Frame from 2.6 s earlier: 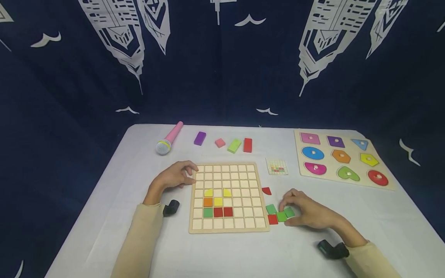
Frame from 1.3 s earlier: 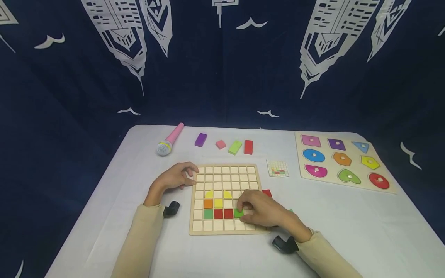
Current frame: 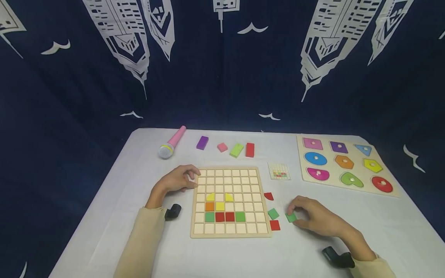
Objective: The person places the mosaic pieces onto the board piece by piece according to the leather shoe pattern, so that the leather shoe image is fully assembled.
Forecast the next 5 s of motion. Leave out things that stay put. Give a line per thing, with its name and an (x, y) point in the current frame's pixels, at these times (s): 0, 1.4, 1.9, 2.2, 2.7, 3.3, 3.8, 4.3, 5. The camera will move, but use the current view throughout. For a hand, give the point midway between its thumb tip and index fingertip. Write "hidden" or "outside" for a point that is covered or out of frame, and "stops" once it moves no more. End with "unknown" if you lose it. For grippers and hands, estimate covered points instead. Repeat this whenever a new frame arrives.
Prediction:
green square tile: (291, 218) (250, 217) stops
green square tile: (273, 214) (273, 214) (273, 214) (273, 214) (273, 214) (273, 213) (262, 205) (233, 206) (229, 206)
right hand: (295, 219) (256, 219) (257, 222) (270, 226) (281, 230) (279, 215) (267, 207) (239, 207) (234, 208)

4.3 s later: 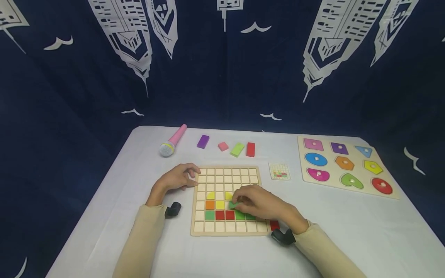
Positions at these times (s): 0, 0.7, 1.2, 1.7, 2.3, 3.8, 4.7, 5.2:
red square tile: (275, 225) (275, 225) (275, 225) (275, 225) (275, 225) (245, 206) (238, 205) (240, 205)
right hand: (239, 206) (235, 207) (235, 207) (254, 216) (280, 229) (250, 209) (244, 206) (251, 207)

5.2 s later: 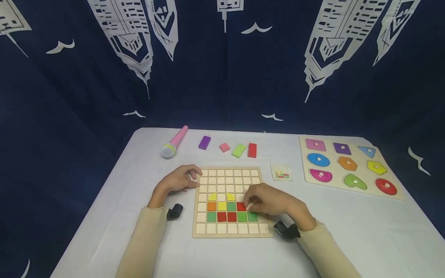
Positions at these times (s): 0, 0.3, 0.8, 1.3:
right hand: (253, 208) (272, 196) (274, 199) (270, 195)

